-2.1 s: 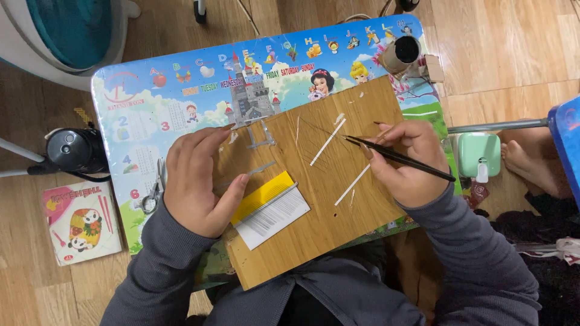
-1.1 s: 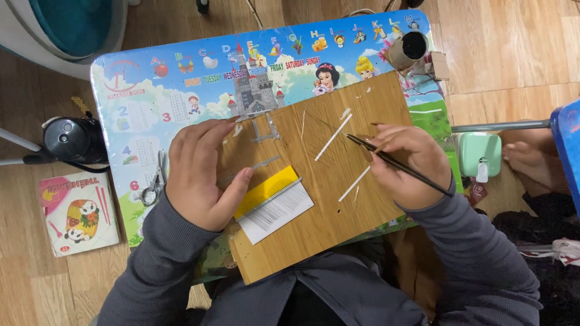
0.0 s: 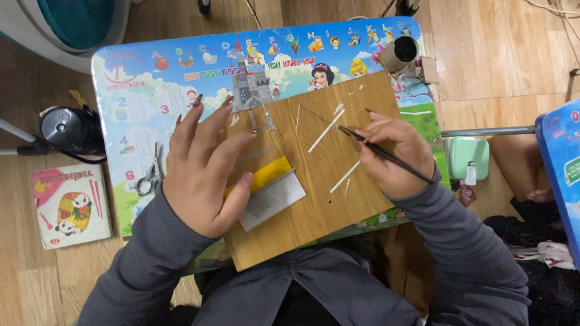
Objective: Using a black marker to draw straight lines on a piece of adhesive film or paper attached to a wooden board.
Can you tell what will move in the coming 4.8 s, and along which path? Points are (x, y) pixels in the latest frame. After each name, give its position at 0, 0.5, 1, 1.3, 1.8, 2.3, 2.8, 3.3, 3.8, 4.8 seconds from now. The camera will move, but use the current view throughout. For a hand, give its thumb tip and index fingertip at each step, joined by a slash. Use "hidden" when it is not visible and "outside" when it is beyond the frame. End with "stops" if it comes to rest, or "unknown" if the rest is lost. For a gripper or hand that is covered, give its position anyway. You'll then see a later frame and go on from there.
black tweezers: (387, 156) (351, 207) (335, 222) (337, 222) (336, 222) (339, 222) (337, 220) (338, 220) (339, 219) (393, 152)
left hand: (247, 179)/(249, 133) (242, 150)/(243, 107) (238, 162)/(242, 110) (239, 162)/(240, 108) (240, 162)/(240, 109) (238, 162)/(239, 110) (246, 168)/(243, 113) (254, 193)/(255, 123) (257, 193)/(257, 121) (257, 170)/(259, 114)
right hand: (361, 150)/(375, 137) (319, 204)/(339, 189) (307, 221)/(323, 212) (311, 220)/(327, 209) (310, 219)/(328, 210) (312, 220)/(327, 209) (311, 220)/(327, 207) (310, 218)/(327, 207) (315, 219)/(330, 204) (368, 147)/(393, 132)

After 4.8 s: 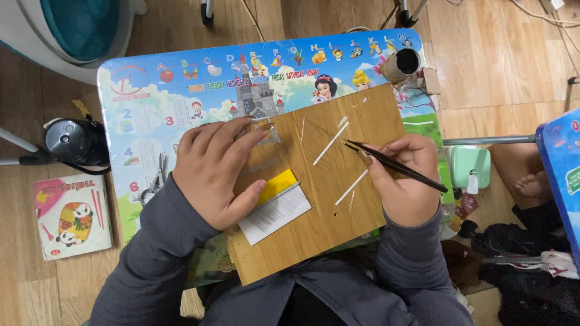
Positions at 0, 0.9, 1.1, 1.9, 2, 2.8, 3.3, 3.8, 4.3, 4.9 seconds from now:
black tweezers: (395, 166) (395, 161) (397, 162) (398, 172) (389, 187) (335, 232) stops
left hand: (260, 184)/(262, 129) (260, 183)/(261, 127) (259, 183)/(261, 128) (258, 182)/(257, 126) (251, 182)/(254, 125) (231, 185)/(240, 137) (232, 180)/(242, 136) (233, 181)/(243, 135) (252, 198)/(250, 138) (261, 203)/(255, 138)
right hand: (371, 160)/(396, 146) (372, 155)/(394, 141) (374, 157)/(396, 141) (370, 164)/(397, 153) (356, 179)/(386, 166) (307, 226)/(326, 210) (310, 226)/(326, 211) (308, 226)/(324, 213) (309, 228)/(324, 214) (308, 225)/(327, 208)

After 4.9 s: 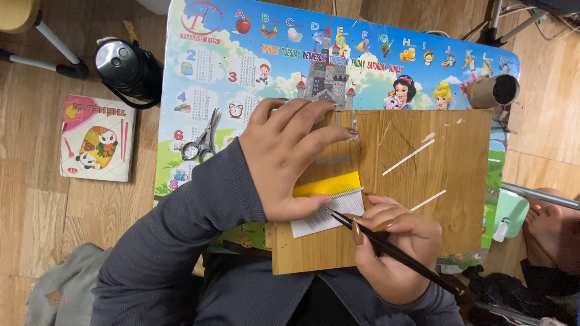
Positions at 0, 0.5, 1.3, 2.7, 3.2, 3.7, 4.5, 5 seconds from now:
black tweezers: (392, 251) (510, 224) (474, 193) (483, 204) (473, 198) (470, 199) (479, 196) (480, 198)
left hand: (326, 198)/(346, 129) (340, 167)/(349, 117) (336, 162)/(346, 118) stops
right hand: (359, 233)/(393, 224) (473, 199)/(528, 199) (445, 179)/(484, 174) (450, 187)/(497, 185) (444, 185)/(482, 179) (441, 184)/(480, 179) (450, 181)/(491, 173) (451, 183)/(490, 177)

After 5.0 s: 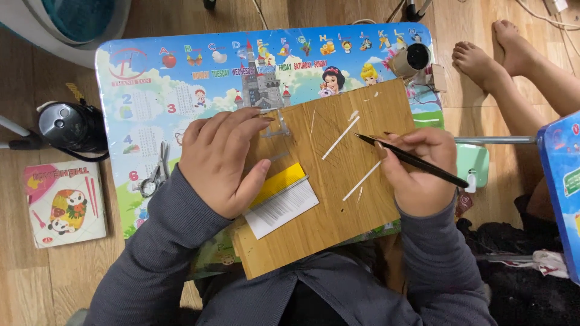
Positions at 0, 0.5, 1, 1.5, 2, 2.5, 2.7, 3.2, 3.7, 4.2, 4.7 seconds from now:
black tweezers: (411, 159) (348, 227) (340, 229) (342, 229) (342, 229) (342, 228) (342, 227) (346, 227) (414, 162) (400, 158) (406, 157)
left hand: (266, 163)/(263, 120) (258, 168)/(252, 124) (257, 169)/(252, 124) (259, 168)/(253, 125) (258, 168)/(252, 125) (256, 195)/(262, 133) (260, 200)/(265, 135) (267, 196)/(265, 131) (268, 175)/(269, 122) stops
right hand: (386, 153)/(413, 138) (316, 224)/(334, 211) (314, 223)/(332, 215) (315, 224)/(335, 212) (316, 225)/(335, 211) (316, 224)/(332, 213) (316, 225)/(332, 213) (319, 223)/(335, 209) (387, 158)/(415, 143) (375, 155)/(400, 143) (378, 153)/(406, 142)

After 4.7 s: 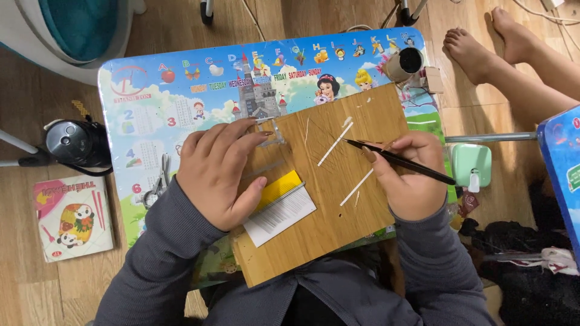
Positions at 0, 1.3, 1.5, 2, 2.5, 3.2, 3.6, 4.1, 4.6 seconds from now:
black tweezers: (401, 161) (353, 224) (346, 234) (348, 236) (347, 236) (347, 236) (348, 236) (349, 235) (334, 232)
left hand: (262, 181)/(260, 134) (254, 186)/(252, 136) (251, 187)/(250, 137) (249, 185)/(251, 137) (249, 184)/(251, 136) (251, 190)/(252, 139) (256, 205)/(258, 141) (262, 206)/(261, 140) (252, 201)/(256, 141)
right hand: (373, 158)/(399, 146) (326, 222)/(343, 208) (318, 230)/(335, 223) (325, 234)/(342, 229) (324, 233)/(341, 229) (324, 235)/(339, 228) (323, 233)/(338, 227) (319, 230)/(339, 219) (313, 233)/(323, 224)

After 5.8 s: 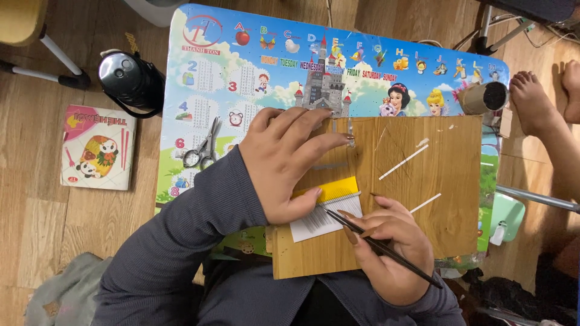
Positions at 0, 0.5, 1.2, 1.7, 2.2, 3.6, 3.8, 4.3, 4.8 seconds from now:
black tweezers: (383, 248) (385, 249) (385, 249) (487, 224) (467, 200) (402, 253) (396, 253) stops
left hand: (315, 192)/(343, 134) (314, 192)/(342, 134) (315, 193)/(344, 134) (324, 183)/(350, 130) (324, 183)/(349, 129) (317, 183)/(344, 130) stops
right hand: (359, 242)/(376, 238) (357, 242)/(377, 239) (360, 242)/(376, 239) (445, 204)/(488, 206) (436, 189)/(467, 185) (368, 240)/(391, 241) (366, 244)/(384, 245) (366, 243)/(386, 246) (363, 243)/(383, 251)

